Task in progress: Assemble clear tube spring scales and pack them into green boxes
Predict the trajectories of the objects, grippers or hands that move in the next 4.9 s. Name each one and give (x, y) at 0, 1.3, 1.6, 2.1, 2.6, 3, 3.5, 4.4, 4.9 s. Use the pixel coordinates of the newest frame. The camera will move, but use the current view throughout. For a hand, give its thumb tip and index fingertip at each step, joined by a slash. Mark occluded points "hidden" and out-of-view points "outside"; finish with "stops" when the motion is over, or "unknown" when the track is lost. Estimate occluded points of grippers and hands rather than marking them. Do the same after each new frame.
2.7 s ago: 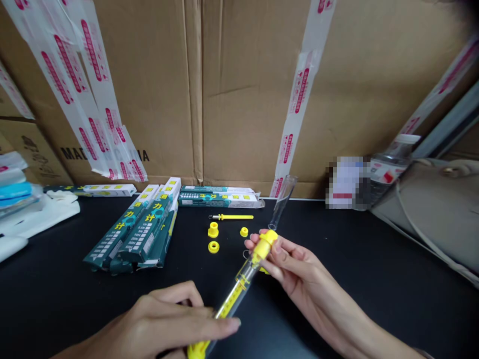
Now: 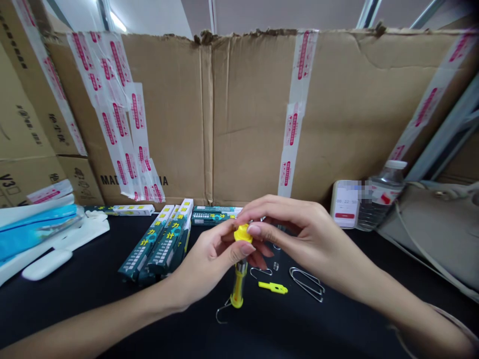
clear tube spring scale with yellow caps: (241, 267) (249, 253) (242, 258) (240, 261) (261, 260) (244, 262) (247, 263) (251, 253) (251, 252)
left hand: (261, 238)/(263, 235) (248, 220)/(250, 209) (253, 228)/(257, 223) (248, 226)/(259, 223) (270, 255)/(272, 264) (259, 241)/(266, 244) (262, 246)/(269, 239) (266, 247)/(273, 247) (266, 244)/(267, 257)
right hand: (245, 223)/(234, 231) (246, 278)/(250, 270) (242, 292)/(240, 287) (243, 292)/(242, 290) (254, 276)/(245, 269) (242, 230)/(233, 238) (246, 237)/(237, 242) (244, 246)/(246, 240) (248, 240)/(238, 241)

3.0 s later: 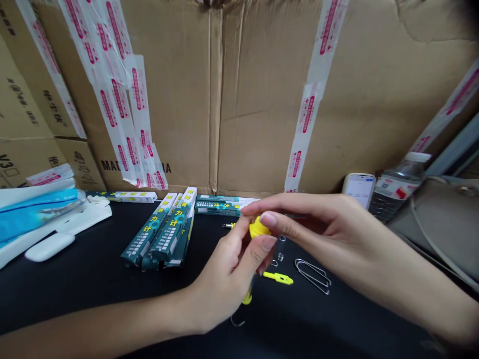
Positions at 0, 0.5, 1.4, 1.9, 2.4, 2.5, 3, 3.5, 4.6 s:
clear tube spring scale with yellow caps: (255, 251) (258, 252) (263, 242) (263, 240) (264, 240) (265, 240) (267, 241) (267, 244) (256, 260)
left hand: (273, 229)/(277, 234) (275, 235)/(281, 229) (280, 236)/(285, 236) (279, 233)/(279, 247) (282, 236)/(281, 246) (283, 236)/(282, 249) (285, 240)/(286, 252) (287, 241)/(290, 247) (280, 229)/(281, 242)
right hand: (256, 216)/(244, 225) (259, 224)/(248, 230) (258, 233)/(258, 228) (262, 227)/(249, 228) (267, 229)/(249, 218) (270, 232)/(251, 223) (260, 239)/(274, 236) (274, 231)/(261, 230) (268, 225)/(252, 219)

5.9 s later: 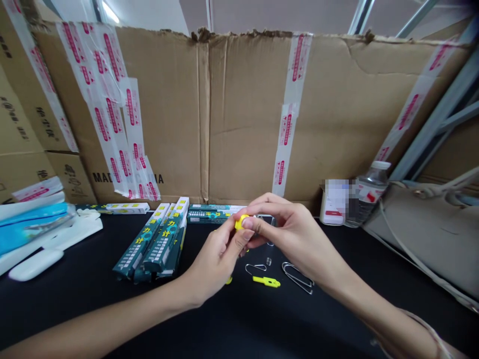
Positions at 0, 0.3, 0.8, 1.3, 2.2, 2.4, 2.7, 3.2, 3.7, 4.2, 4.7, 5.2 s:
clear tube spring scale with yellow caps: (238, 242) (240, 242) (246, 247) (224, 268) (216, 283) (215, 282) (212, 284) (212, 296) (211, 291) stops
left hand: (254, 224)/(261, 219) (257, 226)/(265, 221) (273, 251)/(272, 228) (245, 271)/(242, 267) (217, 288)/(225, 283) (218, 285)/(225, 284) (217, 290)/(223, 287) (218, 303)/(227, 284) (215, 298)/(223, 280) (215, 293)/(222, 276) (216, 297)/(221, 279) (215, 294)/(221, 280)
right hand: (238, 218)/(235, 221) (240, 220)/(237, 220) (275, 216)/(271, 213) (267, 242)/(261, 239) (266, 250)/(261, 255) (262, 253)/(258, 258) (254, 269)/(252, 256) (249, 282)/(247, 272) stops

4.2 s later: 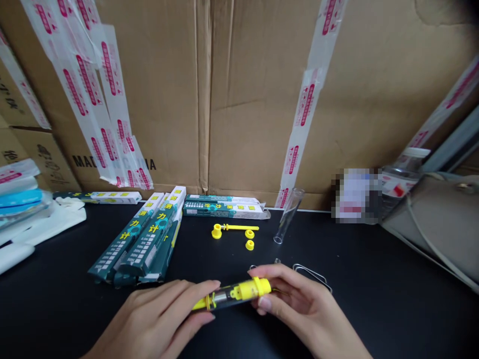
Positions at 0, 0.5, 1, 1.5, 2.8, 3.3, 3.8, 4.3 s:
clear tube spring scale with yellow caps: (207, 301) (209, 305) (209, 307) (208, 300) (213, 320) (208, 306) (206, 307) (207, 311)
left hand: (211, 313)/(221, 286) (211, 320)/(219, 290) (211, 316)/(219, 292) (203, 309)/(214, 287) (198, 329)/(216, 319) (210, 311)/(217, 288) (210, 311)/(213, 295) (205, 315)/(211, 296)
right hand: (254, 295)/(249, 277) (254, 302)/(251, 282) (256, 301)/(251, 282) (258, 292)/(251, 273) (250, 315)/(248, 294) (252, 282)/(244, 281) (254, 293)/(248, 269) (253, 302)/(249, 281)

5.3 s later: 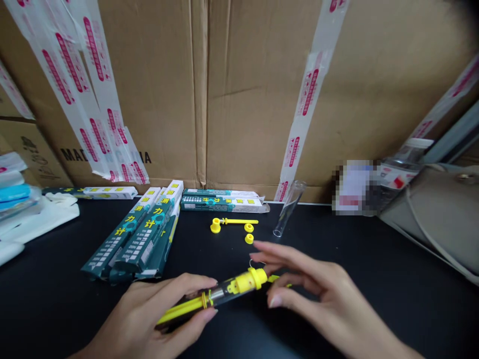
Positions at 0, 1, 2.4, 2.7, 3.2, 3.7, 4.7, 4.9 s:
clear tube spring scale with yellow caps: (204, 300) (199, 286) (203, 281) (205, 282) (201, 288) (204, 294) (199, 300) (198, 300)
U-shaped metal wire handle: hidden (319, 271) (301, 264) (302, 266) (273, 289) (264, 291) (256, 301) (255, 300)
left hand: (209, 302)/(216, 284) (193, 295)/(212, 276) (211, 281)/(223, 272) (213, 281)/(223, 272) (226, 291)/(225, 277) (228, 296)/(231, 278) (218, 305)/(233, 286) (211, 298)/(230, 284)
right hand: (263, 286)/(253, 248) (319, 268)/(323, 277) (298, 263)/(290, 250) (291, 262)/(297, 255) (262, 272)/(251, 275) (258, 276)/(248, 274) (273, 301)/(247, 283) (267, 299)/(248, 290)

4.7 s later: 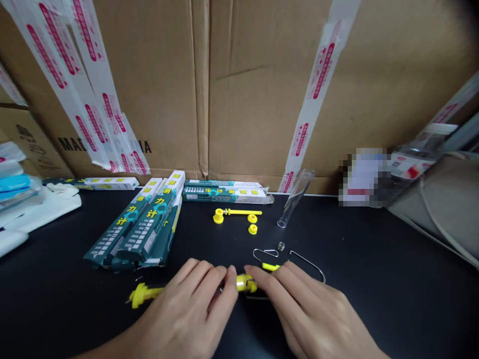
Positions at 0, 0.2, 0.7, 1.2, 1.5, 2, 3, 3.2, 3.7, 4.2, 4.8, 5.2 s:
clear tube spring scale with yellow caps: (202, 289) (201, 289) (200, 291) (200, 299) (203, 304) (201, 302) (204, 303) (206, 302) (204, 300) (201, 295) stops
U-shaped metal wire handle: (260, 290) (259, 290) (257, 293) (255, 296) (260, 296) (257, 289) hidden hidden hidden (258, 303) stops
left hand: (222, 294)/(237, 275) (214, 288)/(233, 274) (223, 298)/(235, 284) (230, 297)/(237, 295) (233, 298)/(240, 293) (225, 300)/(240, 291) (232, 292)/(237, 301) (236, 293)/(244, 305) (230, 297)/(224, 303) (238, 301)/(226, 299) (243, 297)/(231, 297) (244, 306)/(229, 299)
right hand: (278, 291)/(250, 273) (272, 289)/(252, 279) (262, 287)/(262, 302) (265, 294)/(270, 330) (259, 285)/(275, 321) (260, 273)/(275, 313) (291, 314)/(259, 295) (293, 311)/(258, 292) (288, 314)/(254, 292) (284, 310)/(255, 287) (268, 287)/(254, 280) (262, 288)/(248, 278)

